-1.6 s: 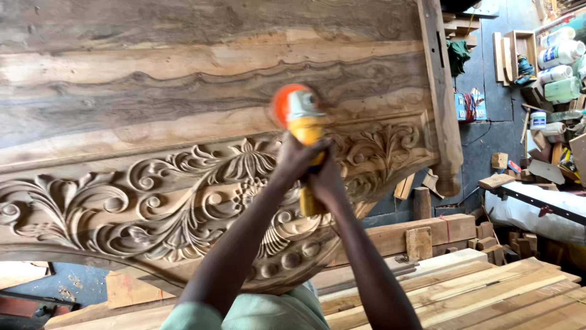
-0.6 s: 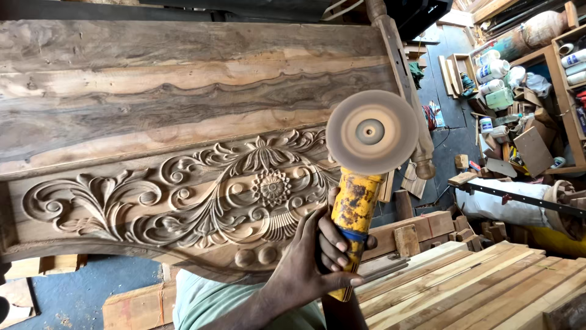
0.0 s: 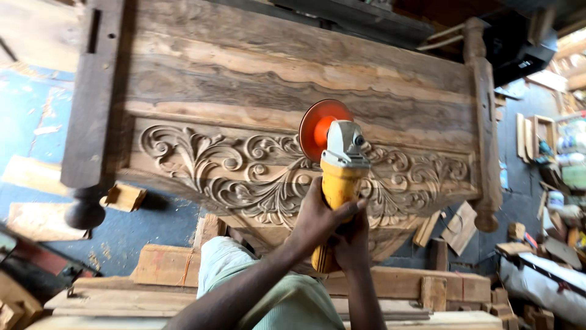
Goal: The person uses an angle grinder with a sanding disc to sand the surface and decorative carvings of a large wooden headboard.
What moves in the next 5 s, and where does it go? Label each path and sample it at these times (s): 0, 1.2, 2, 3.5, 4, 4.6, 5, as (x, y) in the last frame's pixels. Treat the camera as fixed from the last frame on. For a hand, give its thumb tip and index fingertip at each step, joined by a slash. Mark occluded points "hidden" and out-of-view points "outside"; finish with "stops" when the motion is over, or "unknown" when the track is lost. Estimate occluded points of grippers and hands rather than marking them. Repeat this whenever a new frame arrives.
yellow angle grinder with orange sanding disc: (340, 179) (333, 138) (204, 95) (256, 31) (398, 72) (320, 63) (302, 68)
left hand: (361, 203)/(338, 184) (346, 146)/(337, 145) (224, 92)/(221, 95) (274, 33)/(270, 41) (413, 81)/(395, 87) (342, 67)/(329, 71) (318, 74)/(311, 78)
right hand: (325, 228)/(345, 198) (313, 168)/(342, 150) (204, 134)/(225, 100) (250, 64)/(265, 51) (387, 97)/(400, 89) (316, 90)/(327, 81) (296, 101)/(310, 81)

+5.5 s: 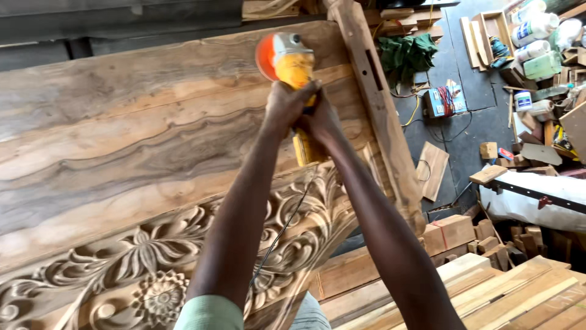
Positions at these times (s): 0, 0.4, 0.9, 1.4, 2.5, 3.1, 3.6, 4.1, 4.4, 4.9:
yellow angle grinder with orange sanding disc: (295, 76) (265, 107) (204, 116) (321, 50) (245, 116) (326, 87) (193, 128) (320, 105) (289, 128) (285, 172)
left hand: (316, 84)/(307, 90) (287, 114)/(280, 119) (226, 120)/(218, 125) (343, 57)/(327, 66) (271, 114)/(263, 116) (346, 93)/(320, 100) (219, 129)/(214, 131) (341, 112)/(326, 120) (313, 137)/(303, 139) (311, 179)/(302, 175)
right hand: (287, 115)/(307, 90) (269, 146)/(278, 129) (216, 157)/(227, 132) (315, 89)/(335, 56) (258, 159)/(268, 119) (321, 127)/(339, 97) (208, 173)/(218, 134) (314, 147)/(333, 121) (294, 172)/(308, 148) (294, 214)/(304, 183)

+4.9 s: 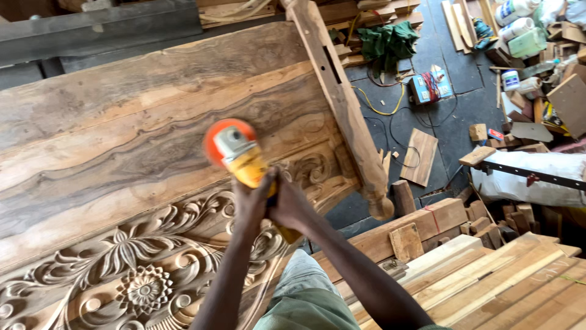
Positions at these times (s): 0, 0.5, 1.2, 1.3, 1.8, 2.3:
yellow angle grinder with orange sanding disc: (248, 168) (312, 155) (251, 173) (279, 164) (275, 165) (41, 260)
left hand: (271, 173)/(266, 170) (333, 161)/(312, 159) (273, 177)/(262, 172) (302, 170)/(295, 167) (296, 171)/(287, 171) (52, 256)/(60, 248)
right hand: (259, 207)/(269, 177) (312, 194)/(330, 160) (261, 213)/(271, 179) (287, 203)/(298, 173) (277, 206)/(292, 172) (68, 290)/(79, 240)

